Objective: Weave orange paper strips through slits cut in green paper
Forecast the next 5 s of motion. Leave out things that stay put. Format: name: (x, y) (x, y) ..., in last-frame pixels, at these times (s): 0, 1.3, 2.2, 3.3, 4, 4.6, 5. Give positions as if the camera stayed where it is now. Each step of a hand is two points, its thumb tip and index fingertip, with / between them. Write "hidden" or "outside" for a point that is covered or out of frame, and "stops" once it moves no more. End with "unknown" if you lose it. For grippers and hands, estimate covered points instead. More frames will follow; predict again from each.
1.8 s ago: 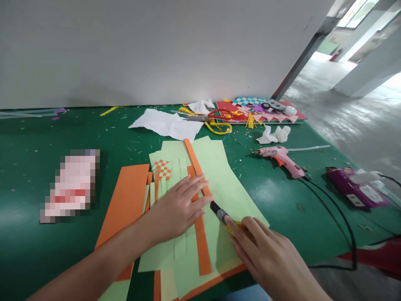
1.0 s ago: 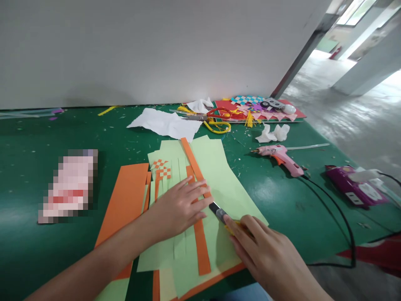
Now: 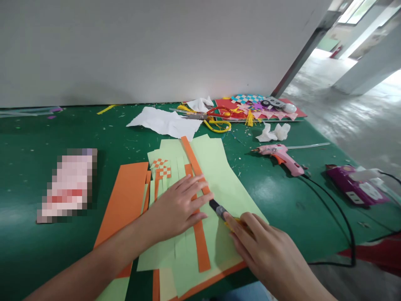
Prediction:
yellow utility knife: (233, 222) (235, 219) (234, 221) (235, 218) stops
right hand: (235, 235)/(226, 219) (238, 231)/(226, 213) (239, 234)/(228, 218) (239, 230)/(228, 215) (237, 225)/(227, 209) (240, 231)/(228, 216) (238, 227)/(226, 210)

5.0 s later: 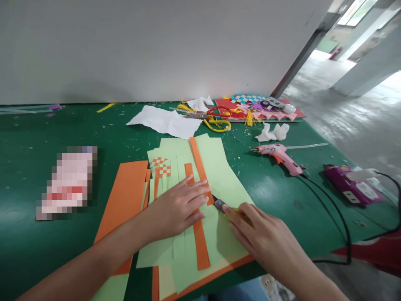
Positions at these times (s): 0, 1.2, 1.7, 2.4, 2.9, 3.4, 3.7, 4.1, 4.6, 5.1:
yellow utility knife: (236, 214) (233, 204) (232, 207) (229, 196) (230, 201) (230, 205) (229, 204) (229, 203) (228, 195) (232, 210)
orange paper strip: (202, 171) (203, 175) (204, 178) (204, 178) (204, 185) (205, 191) (205, 190) (205, 190) (205, 190) (209, 206)
left hand: (203, 214)/(210, 203) (206, 216)/(205, 211) (207, 201)/(209, 185) (207, 202)/(208, 187) (209, 206)/(209, 194) (210, 203)/(207, 188) (209, 203)/(206, 189) (209, 204)/(206, 190) (209, 203)/(206, 189) (213, 212)/(209, 201)
right hand: (236, 225)/(225, 209) (230, 212)/(221, 197) (232, 217)/(223, 202) (228, 202)/(220, 190) (228, 209)/(220, 195) (230, 215)/(219, 200) (226, 210)/(216, 196) (229, 211)/(219, 196) (223, 200)/(216, 188) (231, 221)/(220, 204)

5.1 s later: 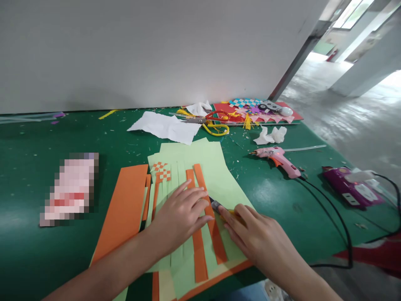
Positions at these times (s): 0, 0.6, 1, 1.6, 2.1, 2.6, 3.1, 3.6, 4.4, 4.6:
yellow utility knife: (232, 214) (231, 212) (227, 202) (224, 194) (228, 206) (224, 196) (222, 191) (222, 187) (219, 172) (222, 176)
orange paper strip: (209, 210) (208, 210) (208, 210) (208, 210) (211, 226) (211, 226) (211, 226) (211, 226) (209, 230) (207, 228)
left hand: (213, 216)/(209, 205) (215, 216)/(204, 185) (214, 216)/(205, 185) (215, 218)/(206, 186) (216, 215)/(206, 185) (213, 213)/(205, 183) (213, 213)/(206, 185) (213, 215)/(206, 188) (202, 206)/(201, 188) (179, 194)/(187, 179)
right hand: (231, 225)/(220, 208) (228, 222)/(219, 206) (223, 209)/(215, 196) (221, 199)/(214, 187) (225, 214)/(215, 200) (221, 203)/(213, 191) (219, 197)/(212, 184) (219, 192)/(211, 181) (215, 173)/(211, 159) (212, 216)/(204, 195)

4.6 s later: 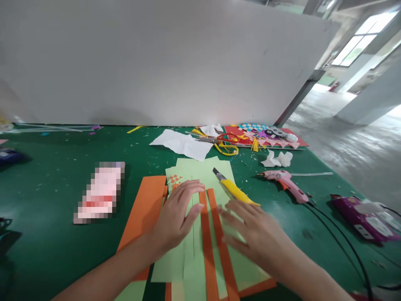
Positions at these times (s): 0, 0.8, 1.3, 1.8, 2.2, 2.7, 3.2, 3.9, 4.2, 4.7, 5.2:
orange paper strip: (221, 241) (213, 216) (210, 220) (200, 187) (192, 201) (193, 221) (192, 226) (185, 227) (187, 226) (180, 222) (189, 224)
left hand: (199, 204)/(206, 192) (202, 214)/(208, 202) (202, 215)/(207, 201) (194, 204)/(206, 216) (198, 199)/(207, 214) (197, 197)/(210, 214) (206, 205)/(212, 205) (205, 202)/(206, 204) (202, 200)/(202, 214) (198, 195)/(198, 210) (204, 201)/(204, 213)
right hand: (225, 230)/(219, 209) (221, 271)/(213, 245) (229, 230)/(218, 225) (216, 153)/(218, 169) (205, 175)/(200, 184) (200, 192)/(190, 195) (196, 191)/(190, 199) (195, 193)/(196, 202) (198, 188)/(198, 195) (196, 190)/(197, 196) (194, 192)/(199, 197)

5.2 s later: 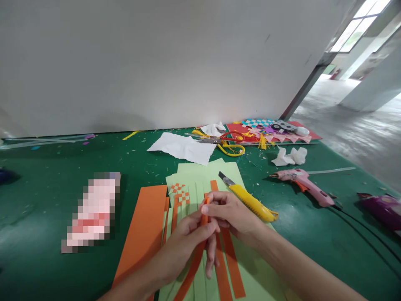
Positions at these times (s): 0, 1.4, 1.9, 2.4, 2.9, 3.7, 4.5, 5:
orange paper strip: (198, 251) (196, 252) (196, 253) (194, 252) (196, 249) (197, 240) (199, 232) (198, 238)
left hand: (213, 217)/(215, 233) (210, 215)/(212, 238) (212, 217)/(214, 235) (211, 216)/(214, 238) (210, 215)/(211, 241) (208, 216)/(210, 237) (208, 213)/(208, 237) (210, 216)/(211, 239)
right hand: (200, 208)/(207, 213) (201, 205)/(203, 213) (198, 207)/(208, 218) (198, 203)/(206, 217) (201, 198)/(208, 213) (199, 200)/(211, 217) (202, 197)/(210, 211) (199, 203)/(209, 215)

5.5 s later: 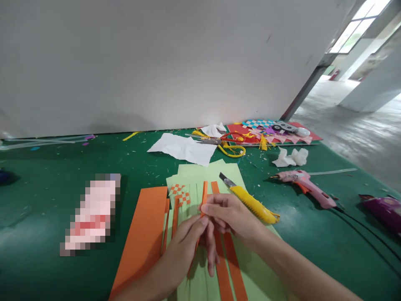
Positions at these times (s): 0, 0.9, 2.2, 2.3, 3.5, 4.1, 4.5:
orange paper strip: (199, 237) (197, 235) (200, 232) (200, 231) (205, 220) stops
right hand: (200, 206)/(208, 218) (204, 204)/(212, 214) (199, 213)/(208, 219) (201, 209)/(211, 219) (204, 206)/(218, 218) (204, 210)/(217, 218) (203, 214)/(214, 218)

